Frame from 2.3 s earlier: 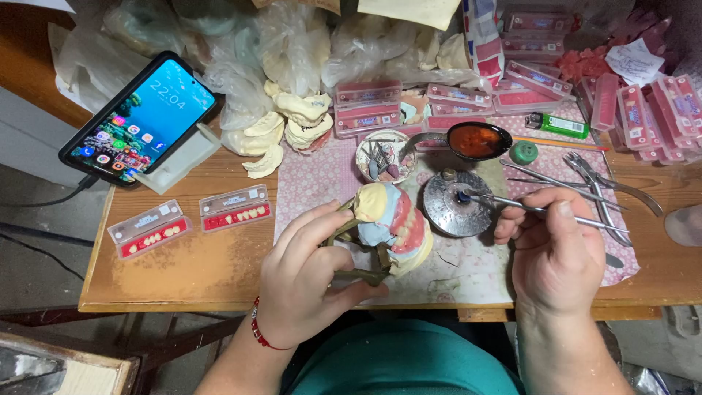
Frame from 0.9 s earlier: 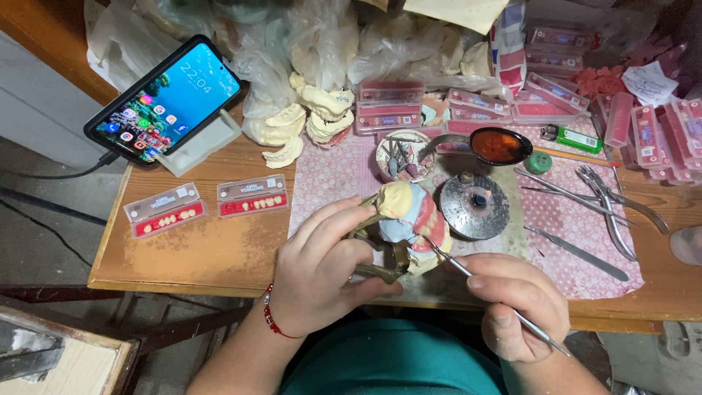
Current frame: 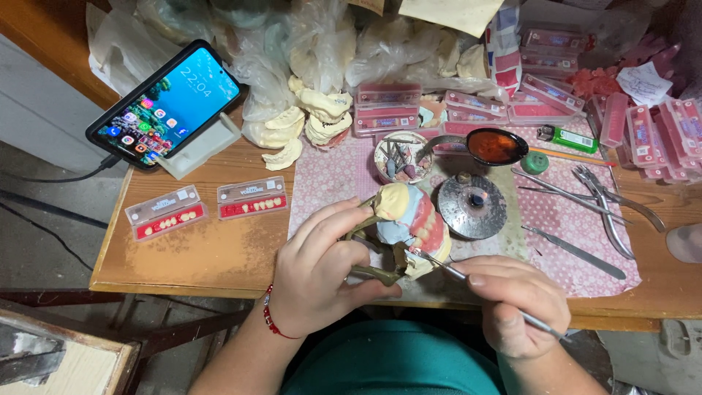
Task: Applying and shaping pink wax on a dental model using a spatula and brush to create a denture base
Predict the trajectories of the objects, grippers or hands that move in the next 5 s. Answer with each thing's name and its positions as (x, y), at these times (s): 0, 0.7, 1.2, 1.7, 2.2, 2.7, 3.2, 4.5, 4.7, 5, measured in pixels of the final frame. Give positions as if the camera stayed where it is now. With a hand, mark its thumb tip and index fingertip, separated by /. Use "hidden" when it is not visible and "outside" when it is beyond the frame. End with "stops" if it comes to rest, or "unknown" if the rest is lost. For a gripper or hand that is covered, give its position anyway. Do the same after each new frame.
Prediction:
thin metal wax spatula: (490, 294) (574, 223) (574, 185) (500, 250) (500, 265) (507, 262) (494, 249) (493, 241) (496, 241) (564, 190)
right hand: (501, 314)/(471, 285) (591, 222)/(563, 210) (595, 181)/(567, 175) (516, 249)/(491, 245) (507, 270)/(483, 260) (517, 261)/(492, 256) (516, 248)/(492, 246) (513, 235)/(490, 235) (519, 236)/(495, 236) (581, 191)/(555, 181)

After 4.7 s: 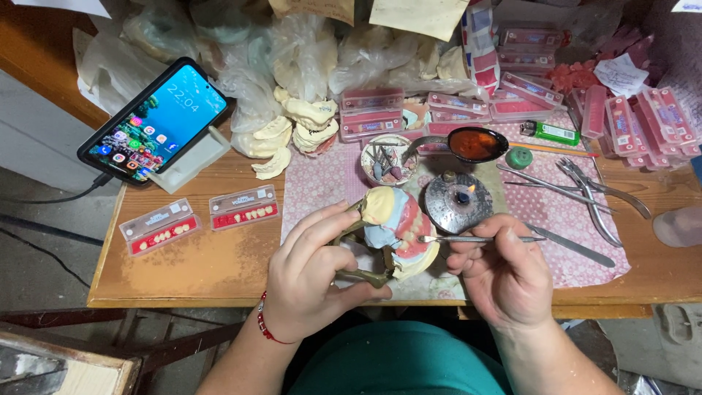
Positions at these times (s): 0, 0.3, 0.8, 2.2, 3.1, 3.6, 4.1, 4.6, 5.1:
thin metal wax spatula: (484, 239) (545, 186) (545, 181) (482, 244) (484, 242) (483, 237) (471, 246) (485, 242) (490, 233)
right hand: (506, 232)/(483, 234) (561, 186)/(536, 177) (571, 176)/(545, 172) (504, 243)/(477, 237) (507, 239)/(482, 236) (509, 232)/(485, 230) (496, 238)/(473, 240) (508, 237)/(486, 238) (514, 224)/(492, 226)

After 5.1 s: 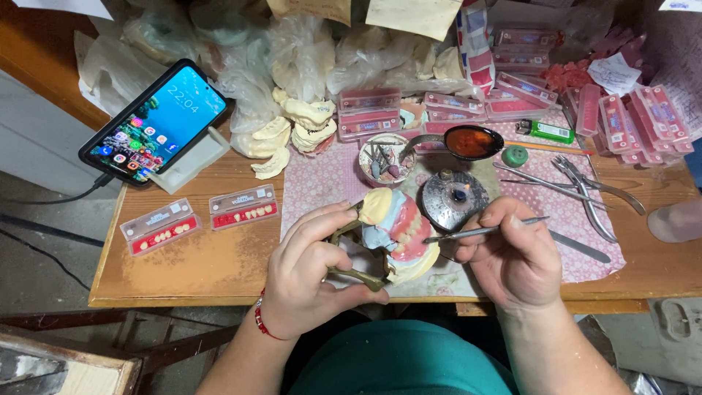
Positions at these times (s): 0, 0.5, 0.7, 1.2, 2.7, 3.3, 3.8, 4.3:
brass articulator with pink wax denture models: (386, 236) (387, 236) (387, 237) (387, 236) (399, 258) (373, 250) (354, 267) (365, 282)
thin metal wax spatula: (486, 229) (491, 227) (525, 206) (567, 181) (480, 246) (469, 244) (500, 247) (554, 224)
left hand: (385, 298)/(343, 264) (386, 300)/(343, 264) (387, 301)/(343, 266) (389, 298)/(349, 265) (375, 340)/(364, 253) (348, 231)/(347, 198) (341, 279)/(405, 225) (363, 302)/(360, 234)
right hand: (509, 220)/(488, 223) (514, 219)/(494, 221) (546, 200)/(523, 199) (572, 176)/(562, 171) (423, 313)/(470, 256) (397, 316)/(453, 269) (411, 353)/(478, 296) (559, 241)/(547, 185)

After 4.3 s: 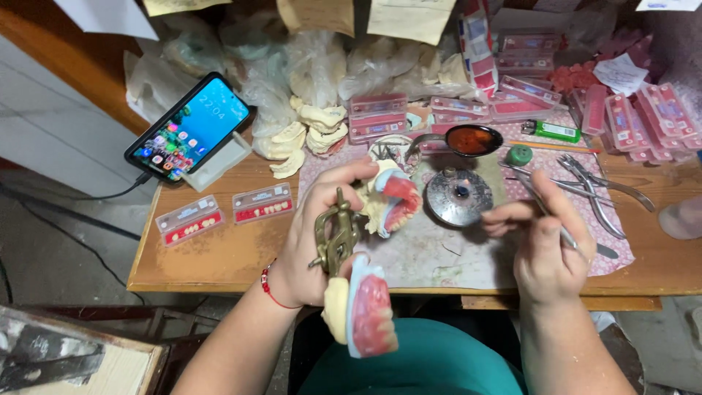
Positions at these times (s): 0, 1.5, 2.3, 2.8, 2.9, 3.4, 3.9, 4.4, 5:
brass articulator with pink wax denture models: (360, 247) (362, 212) (363, 213) (357, 213) (357, 213) (351, 210) stops
thin metal wax spatula: (545, 208) (536, 213) (517, 238) (447, 258) (447, 259) (462, 257) (449, 260) (444, 262) (460, 259)
left hand: (355, 259)/(358, 209) (371, 228)/(352, 199) (370, 227)/(353, 200) (367, 226)/(349, 197) (367, 226)/(350, 197) (361, 220)/(347, 195) (359, 223)/(351, 194) stops
right hand: (549, 223)/(540, 173) (535, 204)/(516, 205) (518, 240)/(497, 234) (451, 266)/(431, 250) (450, 266)/(430, 250) (467, 270)/(449, 252) (451, 270)/(434, 252) (443, 271)/(427, 253) (463, 269)/(443, 255)

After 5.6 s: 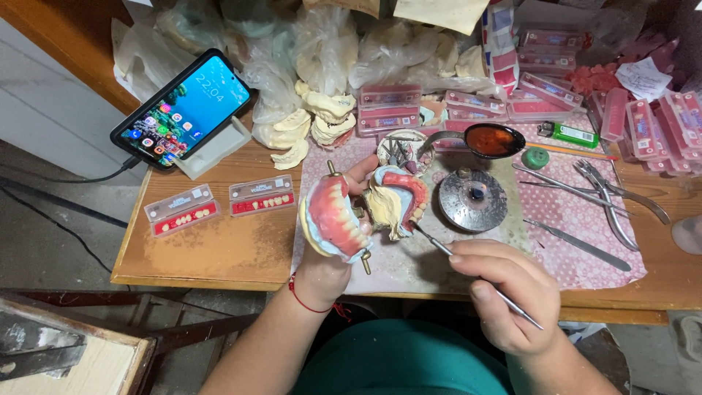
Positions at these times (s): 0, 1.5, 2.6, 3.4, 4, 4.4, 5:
brass articulator with pink wax denture models: (363, 213) (360, 210) (357, 213) (354, 217) (357, 232) stops
thin metal wax spatula: (476, 274) (580, 209) (504, 259) (522, 251) (535, 228) (539, 230) (541, 232)
left hand: (369, 228)/(366, 195) (365, 226)/(362, 195) (356, 221)/(370, 192) (347, 216)/(375, 185) (340, 238)/(368, 216) (341, 235)/(369, 216) (343, 239)/(371, 222)
right hand: (481, 286)/(457, 263) (582, 211)/(572, 198) (486, 277)/(483, 267) (515, 261)/(518, 225) (539, 226)/(524, 215) (542, 229)/(530, 220) (547, 227)/(534, 221)

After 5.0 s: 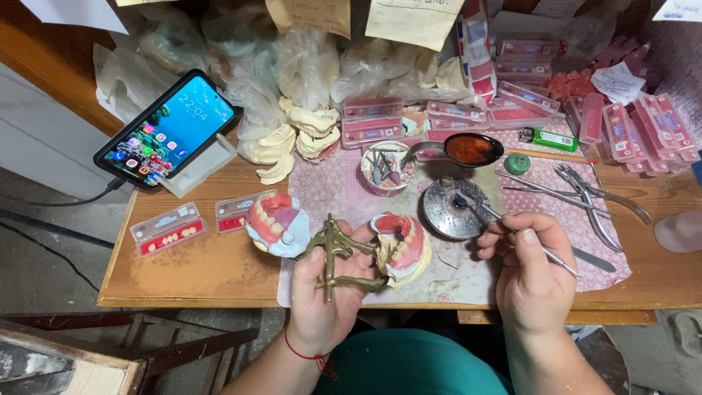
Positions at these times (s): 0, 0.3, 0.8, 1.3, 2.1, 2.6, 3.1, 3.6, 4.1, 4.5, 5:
brass articulator with pink wax denture models: (336, 244) (335, 244) (332, 245) (332, 245) (334, 244) (334, 243) (337, 244) (341, 256) (351, 262) (362, 269) (361, 269)
thin metal wax spatula: (518, 235) (519, 236) (474, 297) (465, 292) (468, 290) (539, 281) (553, 204) (458, 249) (471, 260) (482, 276) (482, 277)
left hand: (322, 250)/(350, 232) (319, 251)/(349, 232) (315, 250)/(347, 233) (317, 251)/(347, 231) (316, 250)/(347, 231) (317, 250)/(348, 235) (316, 250)/(351, 232) (318, 257)/(359, 233) (330, 264)/(373, 238) (336, 262)/(380, 226) (336, 259)/(377, 228)
right hand: (523, 230)/(511, 224) (524, 232)/(511, 226) (491, 321)/(466, 294) (479, 314)/(455, 295) (487, 311)/(458, 293) (556, 286)/(530, 259) (554, 196)/(540, 189) (416, 322)/(451, 270) (414, 331)/(463, 283) (415, 339)/(472, 301) (409, 335)/(466, 305)

